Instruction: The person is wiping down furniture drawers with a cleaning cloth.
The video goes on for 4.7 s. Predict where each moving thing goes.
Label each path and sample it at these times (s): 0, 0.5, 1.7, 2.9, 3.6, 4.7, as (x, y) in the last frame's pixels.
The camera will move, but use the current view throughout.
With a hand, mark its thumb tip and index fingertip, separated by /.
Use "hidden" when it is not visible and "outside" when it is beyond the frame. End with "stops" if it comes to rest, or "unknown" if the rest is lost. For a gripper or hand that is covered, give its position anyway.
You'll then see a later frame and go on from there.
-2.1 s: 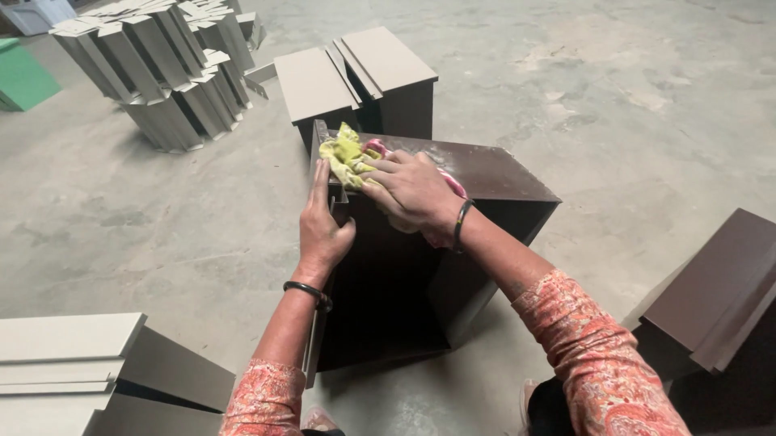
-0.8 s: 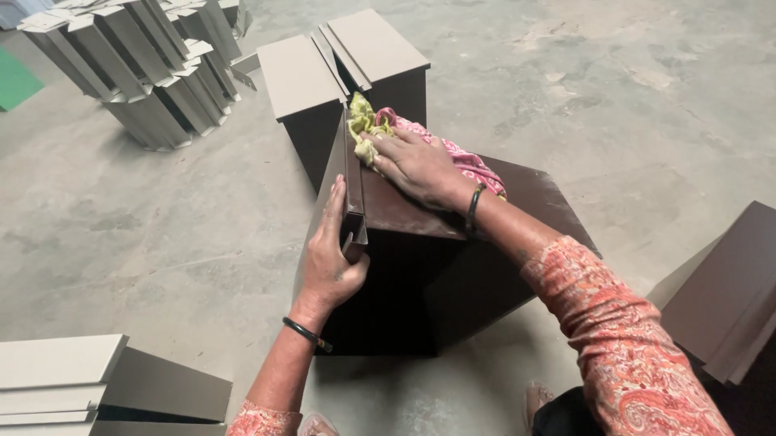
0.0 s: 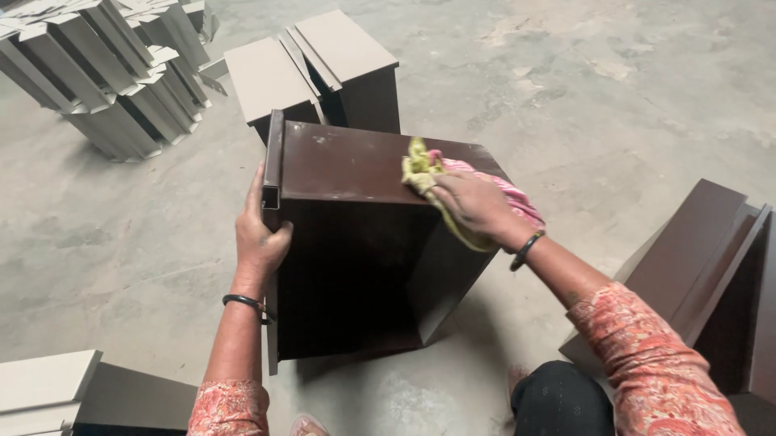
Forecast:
dark brown metal drawer: (370, 236) (373, 244) (395, 247) (356, 237) (346, 231) (365, 213)
yellow and pink cleaning cloth: (461, 188) (501, 137) (406, 161) (442, 144) (466, 306) (467, 159)
left hand: (280, 224)/(262, 161) (285, 230)/(262, 168) (334, 234)/(304, 177) (265, 191)/(246, 143) (248, 183)/(239, 146) (315, 156)/(316, 113)
right hand: (435, 192)/(435, 180) (491, 126)/(489, 118) (395, 135)/(391, 129) (429, 130)/(432, 119) (454, 297)/(459, 292) (435, 152)/(441, 129)

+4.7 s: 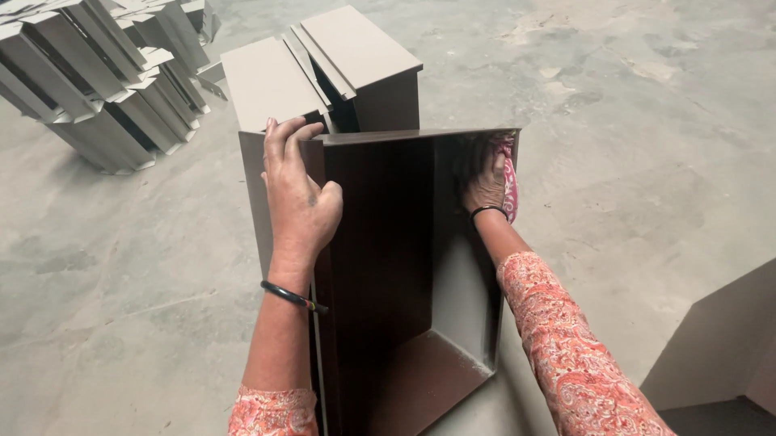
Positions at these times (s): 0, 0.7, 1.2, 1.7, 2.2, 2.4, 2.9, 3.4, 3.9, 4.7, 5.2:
dark brown metal drawer: (388, 272) (410, 250) (405, 241) (400, 244) (416, 234) (432, 235) (428, 271) (438, 242) (442, 227) (434, 257) (428, 249)
yellow and pink cleaning cloth: (503, 179) (488, 166) (471, 270) (460, 309) (459, 321) (464, 334) (498, 433) (448, 324) (439, 319) (485, 420) (531, 202)
left hand: (319, 194)/(321, 135) (325, 192)/(331, 125) (347, 180)/(357, 116) (311, 188)/(315, 126) (333, 193)/(347, 130) (364, 196)/(390, 133) (384, 201)/(425, 146) (402, 185)/(441, 131) (411, 176)/(422, 143) (366, 193)/(397, 137) (378, 171)/(410, 114)
right hand: (463, 170)/(472, 142) (448, 163)/(450, 144) (448, 271)/(446, 246) (445, 325)/(433, 301) (437, 334)/(428, 324) (441, 348)/(433, 334) (482, 435)/(477, 419) (419, 341)/(421, 320) (407, 326)/(416, 311) (471, 408)/(466, 401) (472, 233)/(496, 208)

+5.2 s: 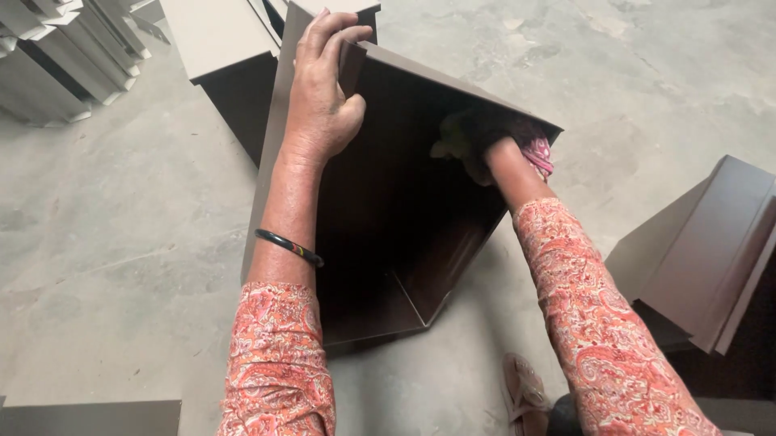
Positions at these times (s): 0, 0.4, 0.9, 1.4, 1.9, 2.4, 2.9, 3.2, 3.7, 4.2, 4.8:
dark brown metal drawer: (388, 182) (390, 156) (410, 151) (384, 186) (397, 183) (396, 187) (389, 202) (398, 200) (368, 203) (362, 192) (373, 186)
yellow and pink cleaning cloth: (491, 145) (452, 189) (406, 289) (420, 347) (372, 298) (376, 332) (356, 313) (347, 312) (331, 310) (378, 289) (401, 287)
left hand: (337, 101)/(368, 38) (377, 72)/(393, 15) (367, 82)/(388, 18) (366, 101)/(389, 32) (377, 112)/(405, 49) (390, 108)/(399, 72) (367, 129)/(371, 96) (362, 129)/(370, 110) (299, 134)/(282, 69) (293, 127)/(291, 93) (304, 131)/(293, 61)
right hand: (435, 175)/(458, 152) (441, 192)/(449, 162) (391, 294)/(389, 281) (411, 324)/(409, 312) (368, 281)/(365, 266) (370, 302)/(367, 287) (333, 314)/(340, 302) (311, 331)/(323, 309) (331, 345)/(333, 312) (376, 300)/(377, 291) (378, 288)/(366, 284)

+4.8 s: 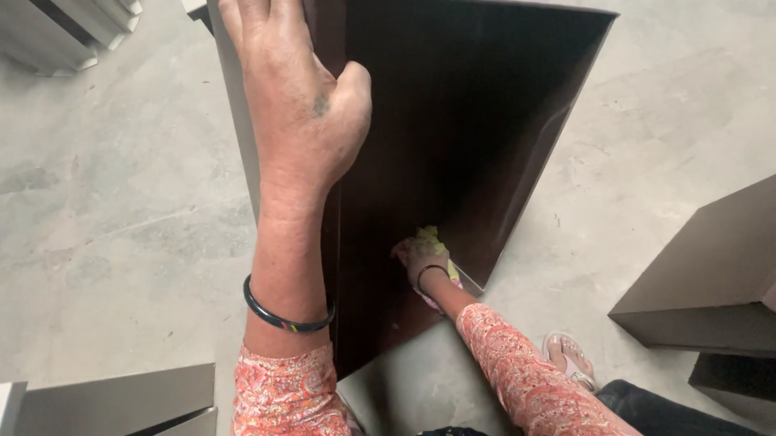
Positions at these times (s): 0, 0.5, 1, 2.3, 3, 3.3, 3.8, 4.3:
dark brown metal drawer: (418, 157) (419, 161) (399, 167) (407, 171) (413, 167) (396, 171) (411, 167) (412, 168)
yellow and pink cleaning cloth: (430, 257) (451, 303) (556, 105) (493, 300) (494, 225) (465, 320) (539, 165) (470, 320)
left hand: (327, 82)/outside (359, 52)/outside (404, 19)/outside (398, 23)/outside (391, 32)/outside (400, 27)/outside (386, 28)/outside (388, 27)/outside
right hand: (405, 257)/(393, 253) (450, 300)/(445, 284) (533, 112)/(537, 97) (467, 313)/(468, 305) (469, 226)/(464, 202) (458, 293)/(453, 272) (545, 153)/(557, 133) (481, 297)/(482, 277)

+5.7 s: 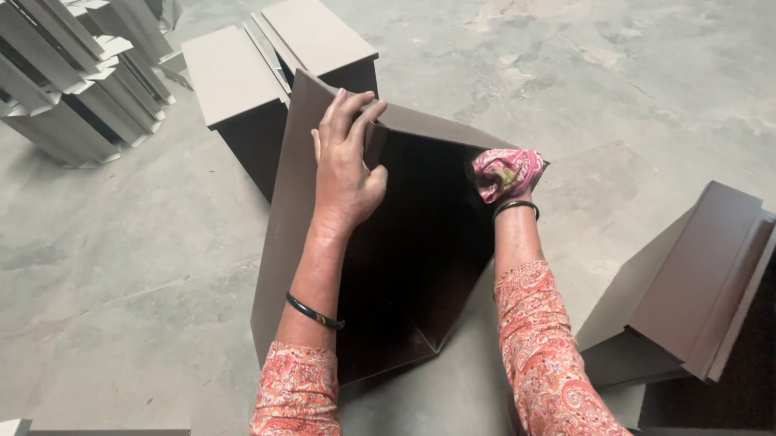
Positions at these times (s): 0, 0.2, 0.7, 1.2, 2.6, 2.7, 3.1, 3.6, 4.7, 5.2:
dark brown metal drawer: (388, 236) (385, 230) (397, 203) (410, 174) (383, 239) (380, 237) (388, 210) (402, 212) (388, 237) (462, 270)
yellow and pink cleaning cloth: (506, 173) (463, 166) (389, 198) hidden (484, 193) (490, 193) (434, 281) (457, 342) (428, 389) (429, 401)
left hand: (364, 170)/(385, 107) (372, 170)/(388, 107) (377, 157)/(390, 100) (375, 154)/(393, 92) (330, 180)/(347, 116) (330, 180)/(346, 116) (335, 177)/(352, 117) (332, 183)/(343, 124) (354, 164)/(356, 116) (460, 156)/(487, 100)
right hand: (513, 137)/(503, 123) (478, 137)/(470, 124) (433, 148)/(434, 135) (428, 133)/(438, 120) (439, 178)/(442, 163) (441, 170)/(448, 158) (410, 260)/(408, 249) (427, 351)/(415, 337) (414, 360)/(429, 356) (404, 349)/(412, 320)

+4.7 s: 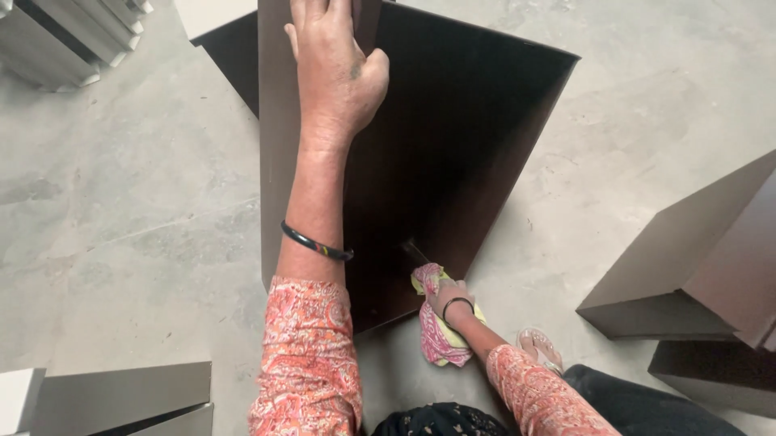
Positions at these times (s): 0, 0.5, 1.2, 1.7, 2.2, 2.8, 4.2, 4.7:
dark brown metal drawer: (406, 151) (530, 198) (605, 131) (587, 136) (584, 151) stops
yellow and pink cleaning cloth: (439, 317) (442, 332) (527, 204) (536, 200) (444, 315) (372, 255) (119, 269) (150, 228)
left hand: (359, 59)/outside (503, 44)/outside (348, 218)/(329, 190) (347, 257)/(330, 233) (348, 279)/(333, 254) (361, 292)/(344, 276) outside outside
right hand: (426, 290)/(441, 286) (417, 281)/(426, 252) (534, 152)/(531, 159) (574, 146)/(561, 150) (461, 273)/(451, 279) (377, 202)/(364, 209) (375, 247)/(368, 236) (365, 256)/(359, 237)

